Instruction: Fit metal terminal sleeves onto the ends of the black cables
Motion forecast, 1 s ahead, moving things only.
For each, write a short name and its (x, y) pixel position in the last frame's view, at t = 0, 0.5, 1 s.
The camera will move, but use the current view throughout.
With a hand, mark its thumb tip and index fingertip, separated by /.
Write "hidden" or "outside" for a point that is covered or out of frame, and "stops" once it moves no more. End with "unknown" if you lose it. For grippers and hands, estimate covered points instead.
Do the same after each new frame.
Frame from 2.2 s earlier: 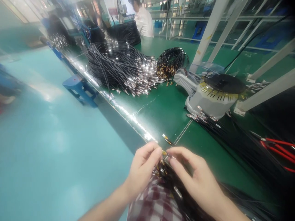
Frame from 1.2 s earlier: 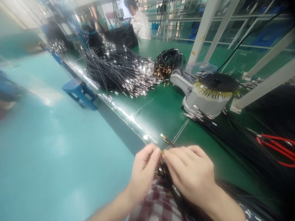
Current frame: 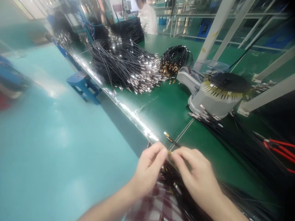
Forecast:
left hand: (165, 149)/(163, 163) (169, 149)/(162, 163) (170, 145)/(166, 159)
right hand: (174, 154)/(174, 164) (173, 155)/(176, 170) (174, 153)/(174, 166)

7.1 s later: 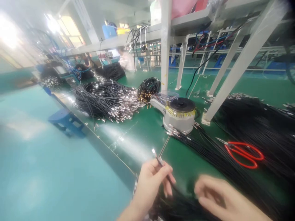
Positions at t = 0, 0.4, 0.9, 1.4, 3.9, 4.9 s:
black cable with metal plug: (162, 166) (171, 174) (173, 177) (171, 176) (173, 173) (178, 183)
black cable with metal plug: (158, 160) (166, 168) (168, 169) (166, 168) (155, 175) (151, 186)
yellow tape strip: hidden hidden hidden hidden (193, 107) (179, 182)
left hand: (171, 165)/(171, 172) (181, 178)/(180, 184) (181, 182)/(181, 195) (180, 181)/(181, 192) (174, 176)/(173, 180) (183, 187)/(178, 194)
right hand: (198, 196)/(197, 198) (175, 170)/(176, 177) (173, 176)/(178, 181) (198, 165)/(209, 183) (194, 107)/(194, 102) (179, 181)/(184, 188)

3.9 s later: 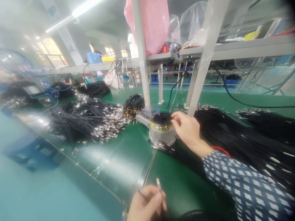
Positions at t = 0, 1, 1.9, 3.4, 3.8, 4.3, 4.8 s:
black cable with metal plug: (160, 189) (165, 198) (164, 197) (161, 199) (161, 196) (161, 197) (163, 202)
black cable with metal plug: (143, 196) (139, 210) (139, 220) (137, 217) (137, 212) (139, 209) (141, 208)
yellow tape strip: (172, 121) (165, 198) (164, 198) (163, 195) (162, 194) (161, 196) (163, 198)
left hand: (161, 192)/(161, 197) (168, 201)/(165, 211) (168, 204)/(165, 211) (160, 196)/(164, 215) (166, 203)/(159, 207) (164, 198)/(165, 209) (166, 203)/(166, 220)
right hand: (173, 121)/(172, 117) (165, 196)/(170, 202) (164, 196)/(170, 204) (164, 193)/(170, 205) (164, 190)/(169, 202) (163, 190)/(169, 203) (161, 198)/(166, 204)

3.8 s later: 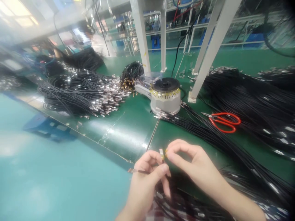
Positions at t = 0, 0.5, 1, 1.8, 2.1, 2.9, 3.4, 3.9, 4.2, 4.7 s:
black cable with metal plug: (139, 171) (142, 169) (144, 168) (142, 166) (142, 166) (152, 166) (158, 165) stops
yellow tape strip: hidden hidden (162, 152) (161, 149) (161, 145) (174, 152) (168, 163) (159, 166) stops
left hand: (168, 164)/(161, 167) (166, 160)/(167, 168) (168, 164)/(168, 176) (168, 160)/(167, 170) (165, 155)/(169, 163) (160, 211)/(169, 213) (163, 168)/(158, 171) (161, 167)/(158, 172) stops
right hand: (166, 154)/(171, 163) (165, 153)/(171, 164) (163, 160)/(168, 165) (164, 155)/(162, 162) (166, 152)/(166, 158) (179, 149)/(178, 149) (167, 165)/(172, 158) (160, 165)/(166, 158) stops

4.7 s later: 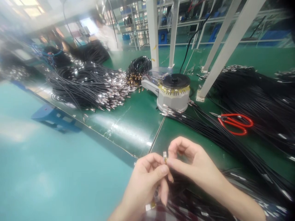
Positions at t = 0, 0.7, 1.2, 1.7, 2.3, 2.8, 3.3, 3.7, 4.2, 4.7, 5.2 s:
black cable with metal plug: (165, 161) (165, 160) (166, 161) (165, 161) (158, 159) (157, 162) (159, 162) (164, 174) (160, 159) (147, 157) hidden
yellow tape strip: (166, 161) (167, 161) (167, 162) (167, 162) (162, 161) (159, 162) (159, 163) (165, 176) (160, 159) hidden hidden
left hand: (169, 164)/(165, 169) (169, 163)/(165, 168) (171, 164)/(165, 169) (168, 160)/(166, 174) (159, 157)/(161, 173) (163, 166)/(157, 170) (162, 164)/(163, 173) (170, 178)/(170, 196) (164, 159)/(167, 158) (150, 154)/(152, 165) (161, 147)/(158, 141)
right hand: (167, 160)/(172, 156) (170, 160)/(174, 157) (170, 162)/(174, 158) (170, 161)/(173, 158) (163, 157)/(168, 165) (162, 157)/(168, 167) (158, 157)/(166, 167) (163, 177)/(166, 178) (177, 144)/(176, 149) (200, 132)/(200, 137) (198, 167)/(197, 171)

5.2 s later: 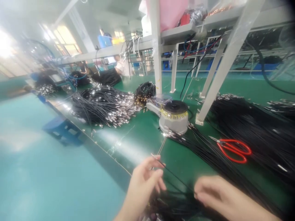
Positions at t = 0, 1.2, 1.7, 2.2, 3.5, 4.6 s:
black cable with metal plug: (166, 168) hidden hidden hidden (175, 181) (171, 181)
yellow tape strip: hidden hidden (187, 110) (174, 114) (175, 181) (174, 182)
right hand: (198, 195)/(197, 200) (184, 111)/(184, 112) (186, 107)/(186, 110) (179, 120)/(176, 117) (177, 181)/(184, 186) (176, 180)/(181, 188)

